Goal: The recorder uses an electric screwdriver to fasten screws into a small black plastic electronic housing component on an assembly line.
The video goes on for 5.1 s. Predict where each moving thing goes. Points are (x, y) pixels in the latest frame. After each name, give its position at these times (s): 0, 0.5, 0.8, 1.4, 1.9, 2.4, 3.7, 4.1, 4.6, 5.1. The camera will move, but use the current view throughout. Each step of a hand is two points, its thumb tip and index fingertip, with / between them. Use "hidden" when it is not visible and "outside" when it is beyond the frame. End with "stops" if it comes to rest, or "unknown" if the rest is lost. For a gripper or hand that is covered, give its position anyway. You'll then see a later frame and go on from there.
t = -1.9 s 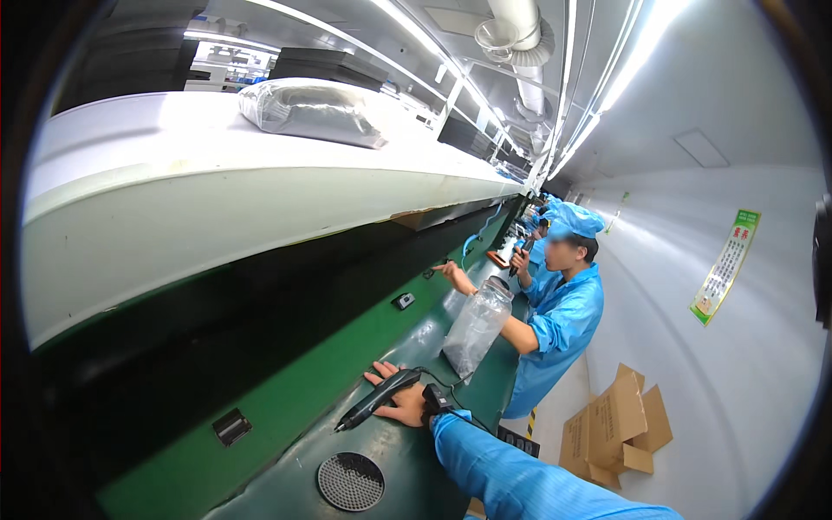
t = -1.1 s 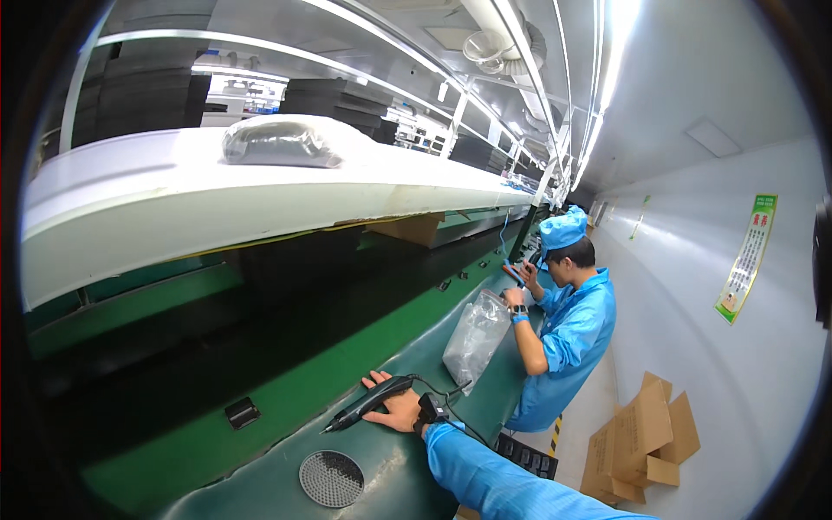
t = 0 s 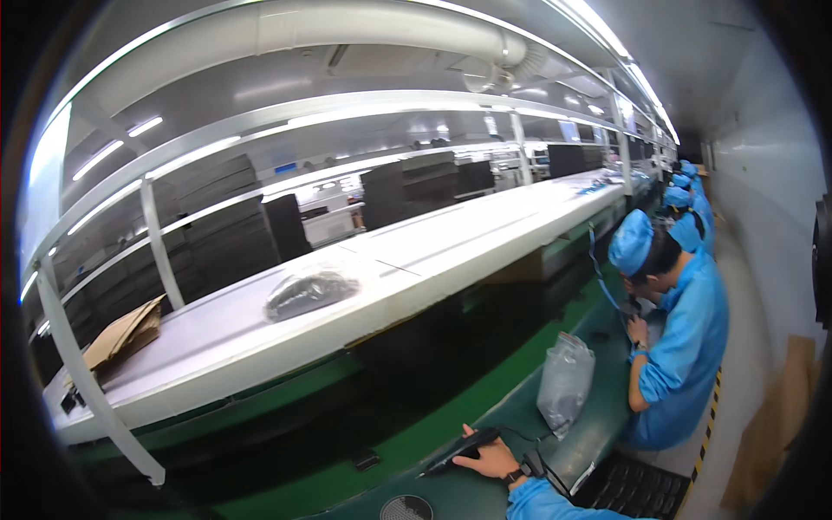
left hand: outside outside outside (287, 518)/outside (291, 518)/outside outside outside outside outside outside
right hand: (455, 462)/(469, 425) (459, 462)/(471, 429) (463, 456)/(475, 426) (466, 446)/(479, 435) (471, 444)/(483, 435) (470, 442)/(479, 433) (475, 445)/(483, 440) (477, 447)/(489, 447) stops

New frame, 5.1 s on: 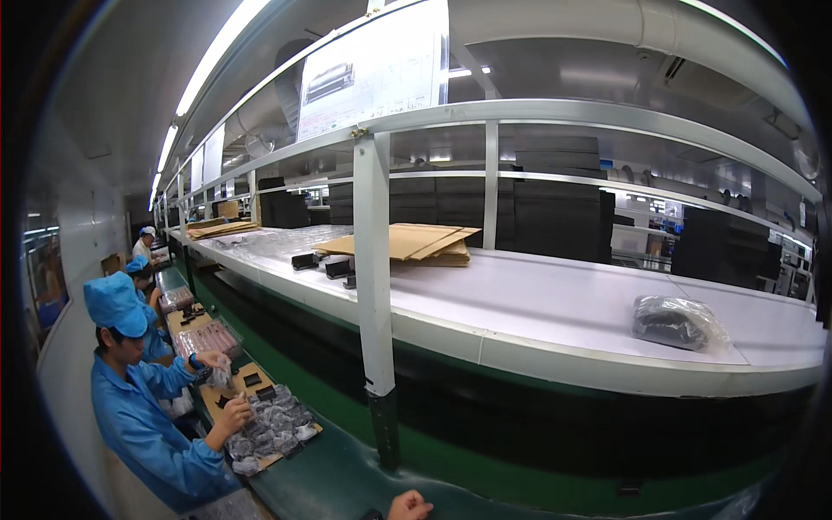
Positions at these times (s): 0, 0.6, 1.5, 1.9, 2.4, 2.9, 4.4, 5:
left hand: (432, 504)/(423, 507) outside outside (497, 516)/(506, 510) outside outside outside outside

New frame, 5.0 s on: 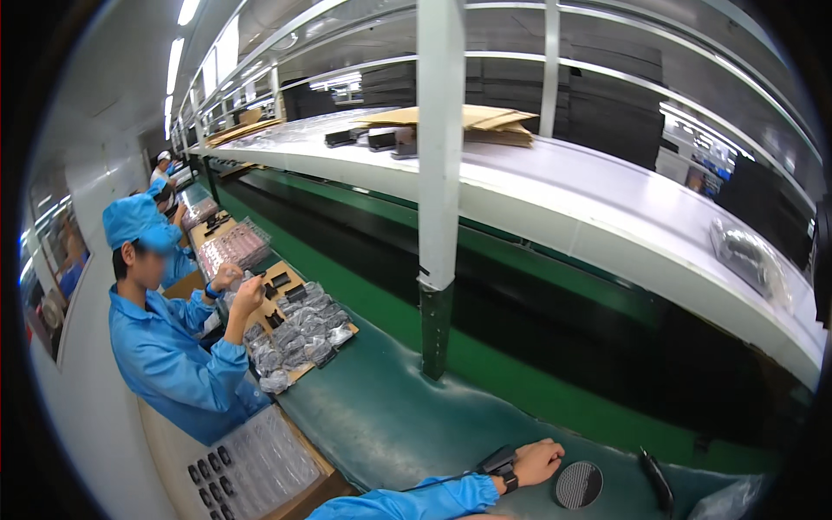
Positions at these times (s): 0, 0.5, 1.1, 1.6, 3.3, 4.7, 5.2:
left hand: (559, 458)/(561, 453) (570, 441)/(570, 441) (560, 440)/(566, 435) (558, 444)/(563, 440) (569, 457)/(573, 452) (566, 465)/(573, 458) (569, 467)/(576, 460)
right hand: outside outside outside outside outside (480, 449)/(493, 430) (486, 443)/(502, 441)

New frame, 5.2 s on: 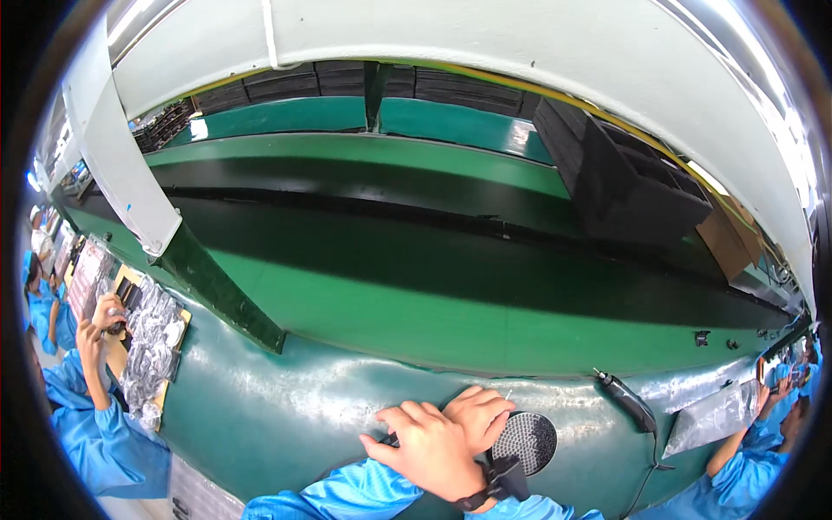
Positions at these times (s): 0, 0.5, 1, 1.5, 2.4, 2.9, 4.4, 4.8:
left hand: (506, 415)/(512, 405) (509, 426)/(517, 412) (513, 435)/(520, 406) (514, 437)/(522, 408) (510, 427)/(526, 406) (511, 423)/(521, 395) (505, 411)/(512, 384) (507, 413)/(513, 385)
right hand: (372, 430)/(394, 419) (384, 431)/(384, 413) (393, 450)/(400, 401) (406, 430)/(411, 387) (432, 394)/(417, 378) (427, 400)/(414, 382) (386, 442)/(417, 417) (396, 440)/(418, 419)

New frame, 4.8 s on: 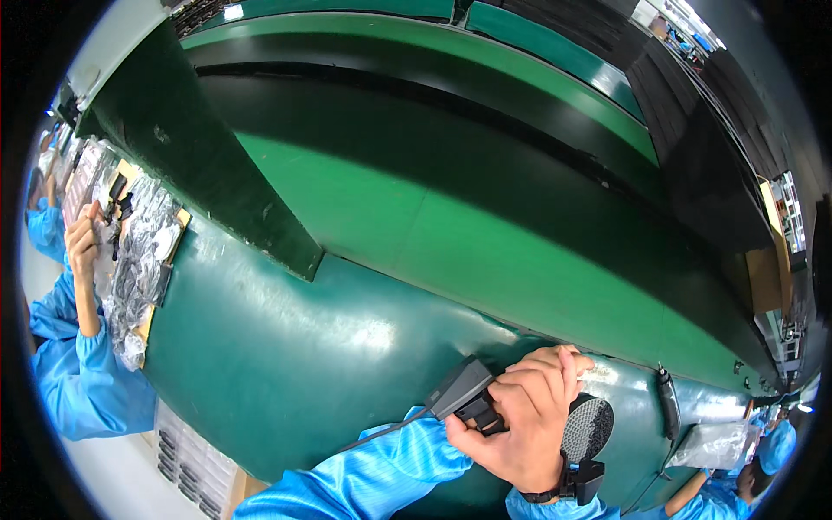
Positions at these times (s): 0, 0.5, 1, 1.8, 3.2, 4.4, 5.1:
left hand: (569, 391)/(583, 359) (569, 395)/(584, 362) (575, 380)/(586, 354) (575, 381)/(586, 356) outside (487, 458)/(498, 430) (494, 391)/(504, 375)
right hand: (457, 417)/(493, 396) (457, 415)/(492, 394) (462, 412)/(495, 379) (459, 422)/(489, 383) (555, 485)/(536, 477) outside (483, 407)/(471, 405)

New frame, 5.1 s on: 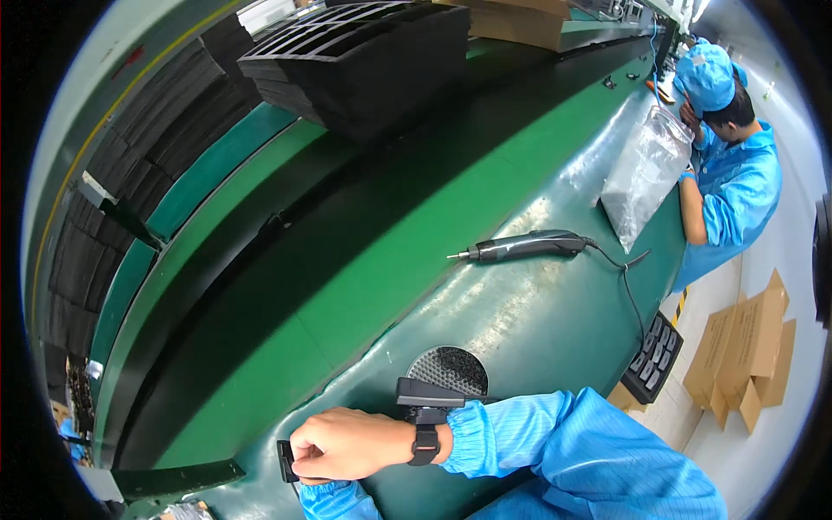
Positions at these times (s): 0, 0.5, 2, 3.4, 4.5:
right hand: (300, 469)/(315, 466) (306, 460)/(321, 463) outside outside outside/(338, 497)

